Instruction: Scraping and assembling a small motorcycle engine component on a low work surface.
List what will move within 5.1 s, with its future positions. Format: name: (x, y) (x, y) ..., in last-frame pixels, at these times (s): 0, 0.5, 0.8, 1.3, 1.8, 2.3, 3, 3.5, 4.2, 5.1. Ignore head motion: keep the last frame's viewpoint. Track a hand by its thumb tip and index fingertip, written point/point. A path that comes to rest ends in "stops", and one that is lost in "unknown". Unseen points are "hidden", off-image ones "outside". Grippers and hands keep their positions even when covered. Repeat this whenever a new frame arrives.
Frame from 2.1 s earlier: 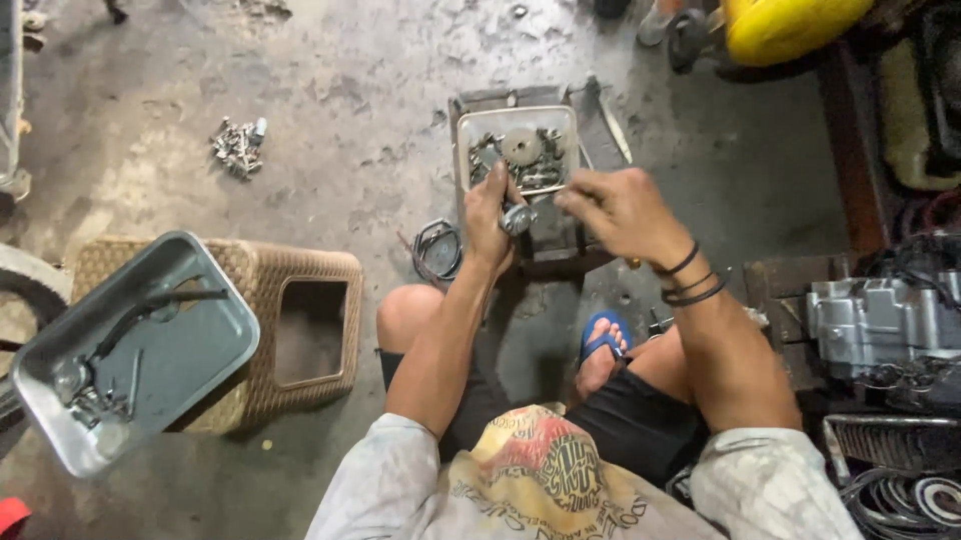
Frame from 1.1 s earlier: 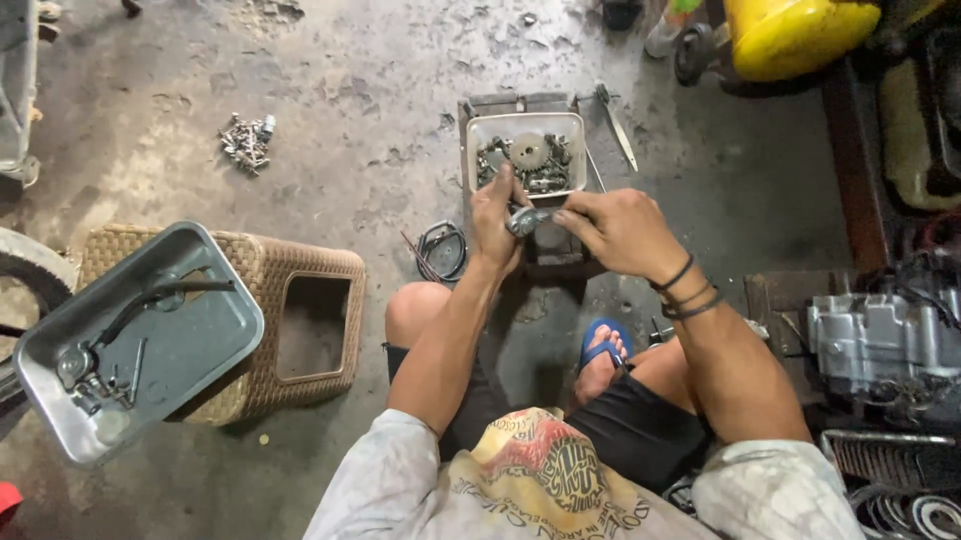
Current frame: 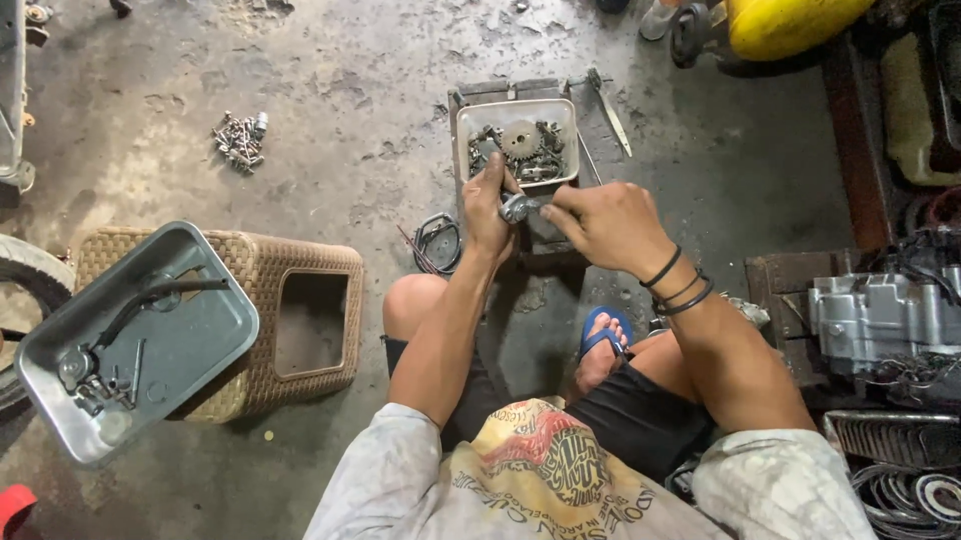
small grey metal engine part with two-hole flange: (515, 208) (518, 208) (519, 215) (522, 215) (517, 209) (515, 210) (514, 202) (513, 212) (556, 216) (525, 205)
thin metal scraper blade: (541, 208) (546, 201) (545, 210) (546, 209) (557, 189) (547, 199) (542, 192) (542, 205) (583, 179) (601, 189)
left hand: (496, 154)/(520, 190) (496, 152)/(519, 189) (507, 156)/(524, 194) (506, 155)/(522, 193) (496, 151)/(514, 189) (489, 161)/(511, 197) (485, 160)/(512, 194) (480, 163)/(508, 197) (540, 174)/(573, 203) (512, 175)/(540, 190)
right hand: (558, 205)/(569, 215) (560, 208)/(571, 213) (562, 200)/(570, 208) (564, 195)/(569, 201) (567, 187)/(573, 193) (559, 207)/(568, 213) (554, 196)/(559, 207) (557, 204)/(563, 206) (595, 169)/(580, 192) (580, 178)/(580, 188)

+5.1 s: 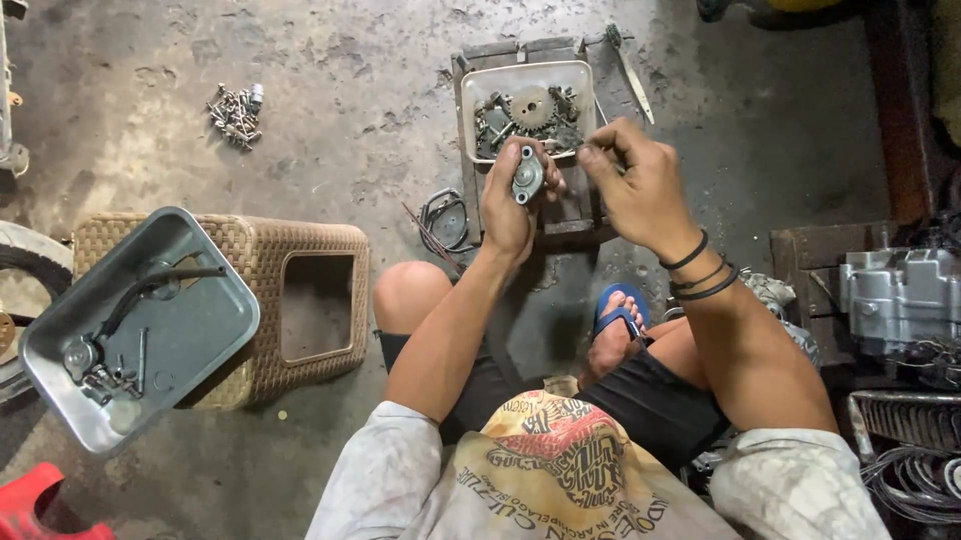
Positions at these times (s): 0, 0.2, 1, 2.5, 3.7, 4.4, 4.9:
thin metal scraper blade: (610, 156) (607, 163) (625, 162) (559, 213) (570, 199) (561, 211) (551, 220)
left hand: (512, 143)/(543, 158) (505, 143)/(536, 155) (518, 144)/(564, 163) (515, 158)/(544, 165) (519, 158)/(546, 169) stops
right hand: (586, 145)/(587, 156) (581, 157)/(587, 161) (602, 152)/(603, 161) (561, 204)/(565, 206) (574, 198)/(576, 198) (569, 200)/(574, 194) (560, 213)/(567, 210)

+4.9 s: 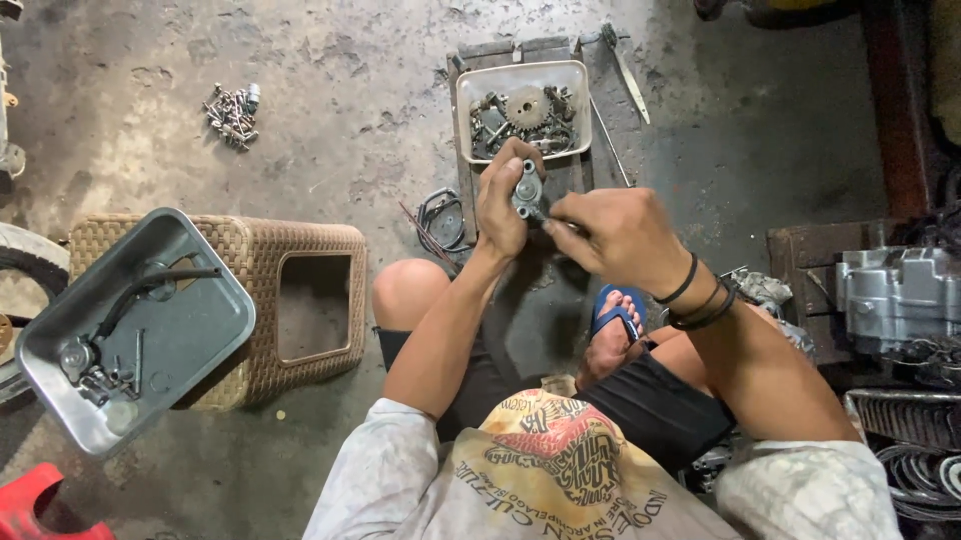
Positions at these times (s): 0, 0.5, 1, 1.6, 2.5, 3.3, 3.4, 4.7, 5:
thin metal scraper blade: (550, 220) (553, 216) (562, 207) (544, 227) (550, 216) (550, 214) (549, 213) (546, 228) (564, 207)

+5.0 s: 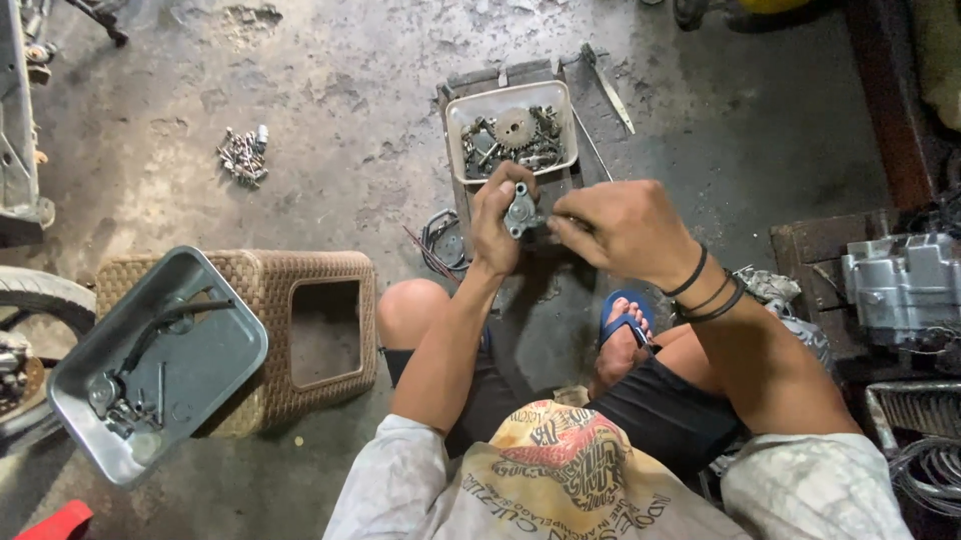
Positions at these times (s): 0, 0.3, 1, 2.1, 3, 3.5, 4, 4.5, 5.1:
small grey metal engine part with two-hole flange: (520, 212) (512, 210) (509, 211) (514, 216) (507, 195) (522, 180) (553, 215) (553, 223) (552, 226)
thin metal scraper blade: (551, 219) (531, 240) (528, 241) (546, 234) (599, 198) (614, 159) (607, 217) (587, 236) (587, 236)
left hand: (510, 186)/(536, 195) (508, 183)/(534, 193) (500, 182)/(529, 192) (510, 193)/(526, 185) (503, 173)/(518, 174) (550, 193)/(520, 155) (552, 231)/(549, 197) (548, 243)/(548, 208) (549, 246)/(548, 213)
right hand: (550, 229)/(555, 226) (546, 231)/(553, 226) (539, 236)/(547, 231) (549, 233)/(551, 232) (582, 199)/(584, 201) (613, 164)/(617, 162) (617, 225)/(627, 220) (595, 246)/(603, 245) (589, 242)/(598, 239)

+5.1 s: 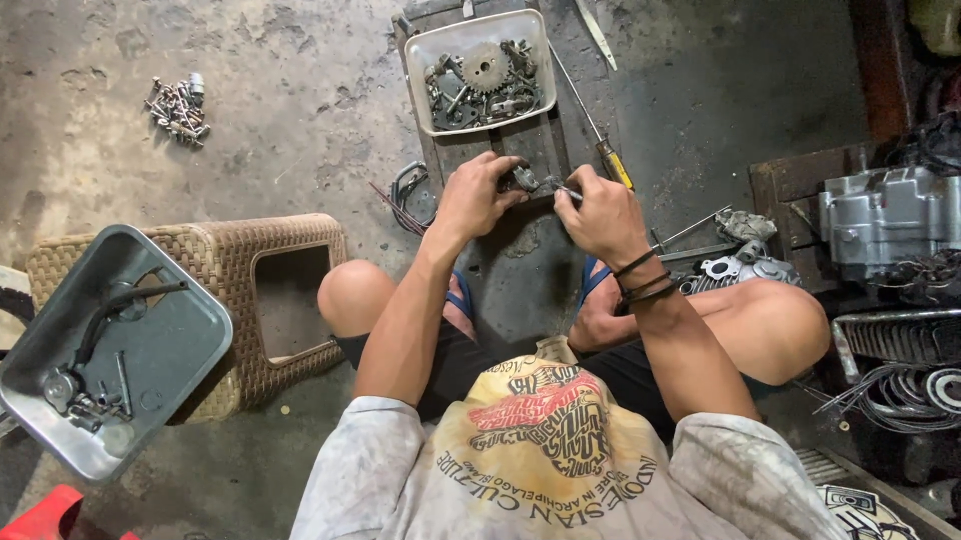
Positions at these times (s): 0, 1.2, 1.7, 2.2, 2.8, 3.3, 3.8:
small grey metal engine part with two-hole flange: (524, 179) (525, 174) (526, 181) (526, 188) (530, 197) stops
left hand: (521, 200)/(519, 164) (525, 200)/(523, 166) (523, 202)/(522, 168) (524, 211)/(524, 178) stops

